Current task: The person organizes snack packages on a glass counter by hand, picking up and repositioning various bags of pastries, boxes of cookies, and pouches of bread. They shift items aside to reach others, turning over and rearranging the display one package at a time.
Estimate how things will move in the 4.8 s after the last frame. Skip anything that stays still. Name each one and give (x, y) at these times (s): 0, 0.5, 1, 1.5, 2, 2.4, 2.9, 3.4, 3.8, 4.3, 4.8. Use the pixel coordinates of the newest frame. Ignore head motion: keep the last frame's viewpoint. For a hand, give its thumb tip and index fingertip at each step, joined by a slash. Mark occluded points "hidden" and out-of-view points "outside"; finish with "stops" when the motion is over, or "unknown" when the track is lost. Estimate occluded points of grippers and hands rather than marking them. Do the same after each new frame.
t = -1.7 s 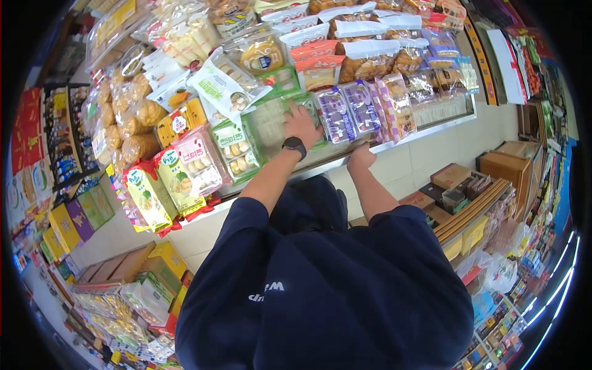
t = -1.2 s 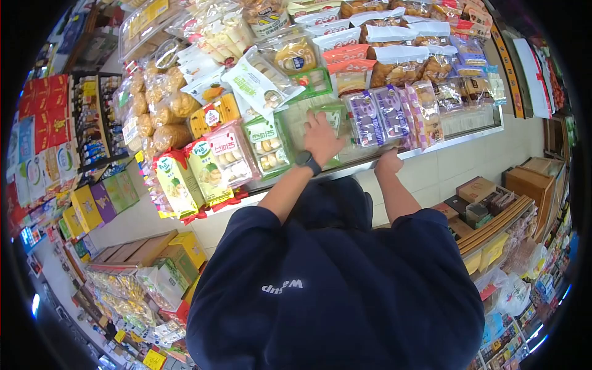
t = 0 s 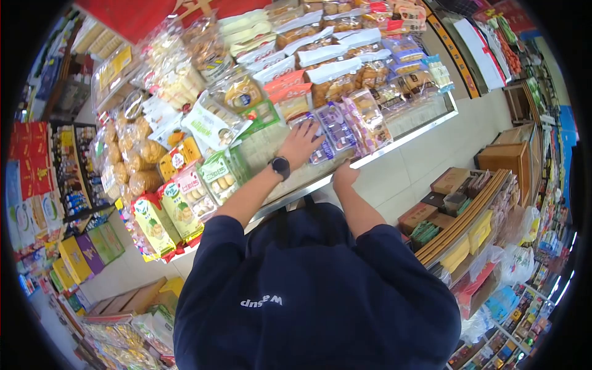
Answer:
purple snack tray pack: (312, 139) (308, 144) (251, 159) (256, 158) (278, 157) (278, 157) hidden hidden hidden hidden hidden
purple snack tray pack: (337, 128) (337, 128) (337, 128) (337, 128) (339, 128) (340, 125) (266, 150) (259, 153) (272, 157) stops
left hand: (311, 145)/(321, 136) (306, 150)/(306, 134) (270, 152)/(250, 149) (274, 150)/(255, 147) (335, 139)/(344, 125) (340, 133)/(352, 124) (277, 159)/(252, 145) (270, 155)/(248, 148) (319, 149)/(316, 136) (334, 157)/(343, 143) (334, 160)/(334, 141)

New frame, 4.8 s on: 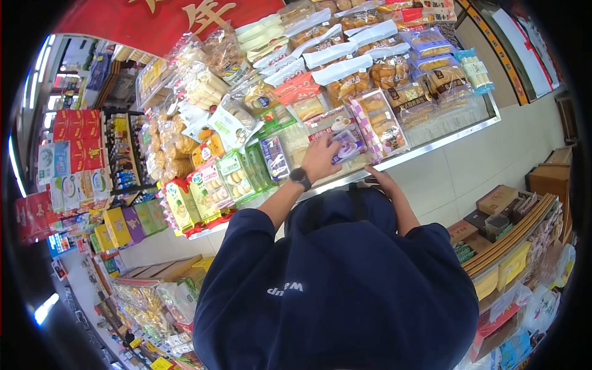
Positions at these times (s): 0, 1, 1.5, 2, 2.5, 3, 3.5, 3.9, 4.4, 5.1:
purple snack tray pack: (341, 146) (271, 155) stops
maroon and white snack tray pack: (329, 124) (329, 124) (330, 123) (287, 155) (291, 144) (290, 145) (290, 145) hidden hidden hidden
maroon and white snack tray pack: hidden (323, 145) (323, 145) (323, 145) (323, 145) (323, 145) (324, 140) (294, 149) stops
left hand: (338, 163)/(338, 144) (303, 149)/(293, 136) (330, 137)/(326, 121) (297, 162)/(281, 156) (308, 150)/(292, 141) (316, 137)/(298, 129) (335, 141)/(312, 124) (309, 151)/(286, 136) (328, 142)/(307, 128) (357, 131)/(331, 124)

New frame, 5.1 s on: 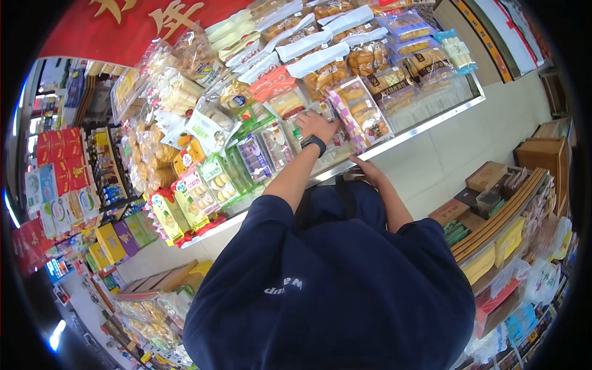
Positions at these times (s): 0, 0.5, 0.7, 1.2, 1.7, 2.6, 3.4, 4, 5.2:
maroon and white snack tray pack: (326, 124) (274, 146) (276, 146) (276, 148) (276, 148) hidden hidden hidden hidden
maroon and white snack tray pack: (318, 147) (318, 147) (318, 147) (324, 144) (325, 141) (273, 147) stops
dark green snack tray pack: (307, 125) (307, 125) (307, 125) (307, 125) (307, 125) (307, 125) (314, 116) (237, 160) (244, 161)
left hand: (338, 122)/(310, 117) (285, 144)/(261, 139) (287, 144)/(264, 139) (321, 152)/(314, 134) (326, 154)/(326, 134) (283, 147)/(261, 141) (311, 134)/(315, 115) (256, 162)/(239, 160) (327, 147)/(328, 139)

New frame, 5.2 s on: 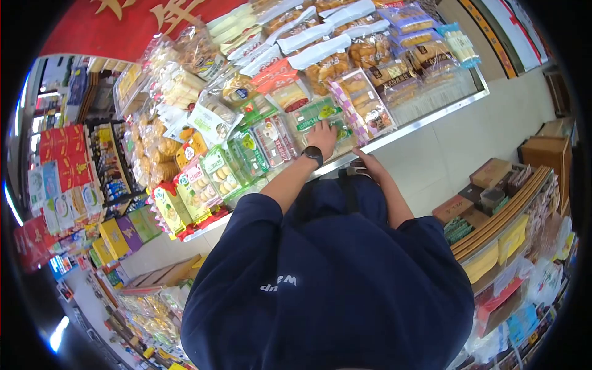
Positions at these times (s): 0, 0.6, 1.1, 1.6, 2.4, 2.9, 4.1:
dark green snack tray pack: (327, 134) (277, 129) (245, 149) (248, 152) hidden hidden hidden
dark green snack tray pack: (315, 114) (315, 114) (315, 114) (320, 111) (243, 148) (243, 147) (247, 153)
checker-edged pastry pack: (364, 105) (364, 105) (364, 105) (364, 105) (364, 105) (364, 105) (301, 128)
left hand: (329, 139)/(330, 131) (288, 143)/(271, 131) (260, 150)/(244, 150) (314, 127)/(314, 113) (258, 153)/(243, 152) (259, 152)/(240, 154) (266, 189)/(263, 193)
right hand: (354, 149)/(353, 155) (354, 148)/(352, 152) (354, 149)/(353, 154) (353, 150)/(352, 155) (353, 149)/(353, 154) (353, 158)/(355, 165) (293, 141)/(307, 113)

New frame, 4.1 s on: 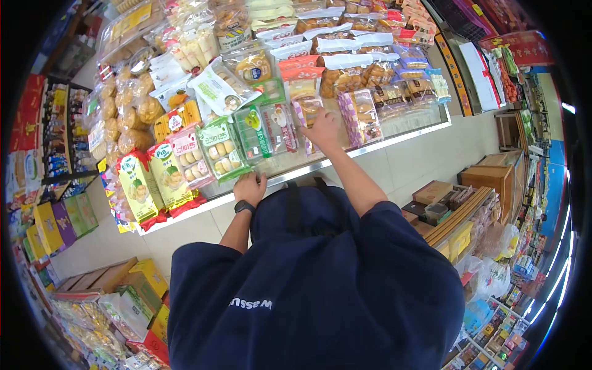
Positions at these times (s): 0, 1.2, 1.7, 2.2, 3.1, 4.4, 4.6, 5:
checker-edged pastry pack: (362, 117) (331, 117) (307, 121) (310, 125) hidden hidden hidden hidden
checker-edged pastry pack: hidden (363, 116) (363, 116) (358, 112) (312, 125) stops
purple-bordered pastry pack: hidden hidden hidden hidden (358, 115) (335, 114) (337, 114) (339, 119)
right hand: (303, 131)/(322, 108) (318, 129)/(336, 107) (300, 131)/(321, 109) (351, 121)/(372, 106) (341, 122)/(365, 111) (328, 129)/(344, 117) (333, 131)/(341, 122) (356, 134)/(369, 114)

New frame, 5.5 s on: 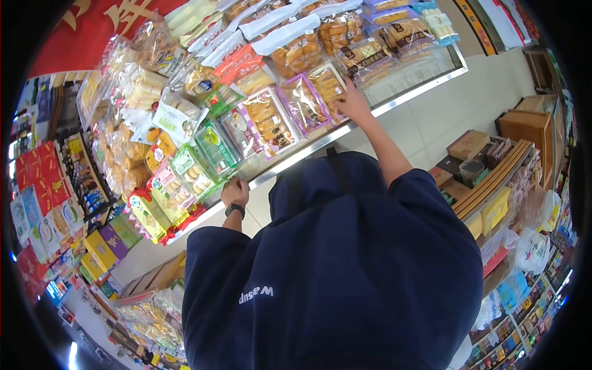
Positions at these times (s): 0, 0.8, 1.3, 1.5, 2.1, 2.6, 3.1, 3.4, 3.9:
checker-edged pastry pack: (331, 92) (341, 87) (337, 85) (333, 85) (291, 101) (267, 119) stops
right hand: (333, 101)/(347, 77) (352, 87)/(349, 84) (349, 84)/(345, 80) (344, 84)/(340, 81) (302, 97)/(298, 95) (277, 118)/(282, 114) (283, 117)/(283, 108) (321, 110)/(324, 102) (318, 111)/(316, 100)

